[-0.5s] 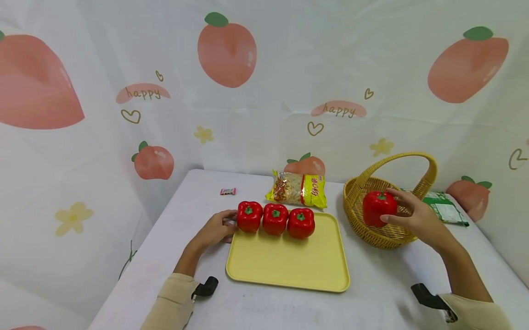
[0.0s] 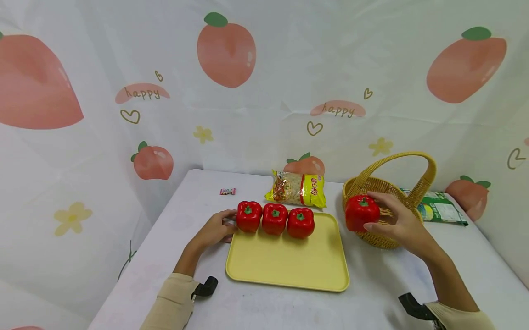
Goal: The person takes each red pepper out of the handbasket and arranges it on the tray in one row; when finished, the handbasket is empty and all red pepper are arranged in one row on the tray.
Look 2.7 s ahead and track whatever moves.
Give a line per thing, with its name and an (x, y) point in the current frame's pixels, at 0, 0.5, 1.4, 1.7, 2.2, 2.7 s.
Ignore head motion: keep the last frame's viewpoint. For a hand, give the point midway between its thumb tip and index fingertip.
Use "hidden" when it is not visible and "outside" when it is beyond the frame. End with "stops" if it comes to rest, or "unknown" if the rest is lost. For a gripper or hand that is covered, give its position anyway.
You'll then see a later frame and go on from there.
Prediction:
red bell pepper: (362, 214) (341, 218) (330, 223) stops
right hand: (364, 210) (343, 215) (332, 222) stops

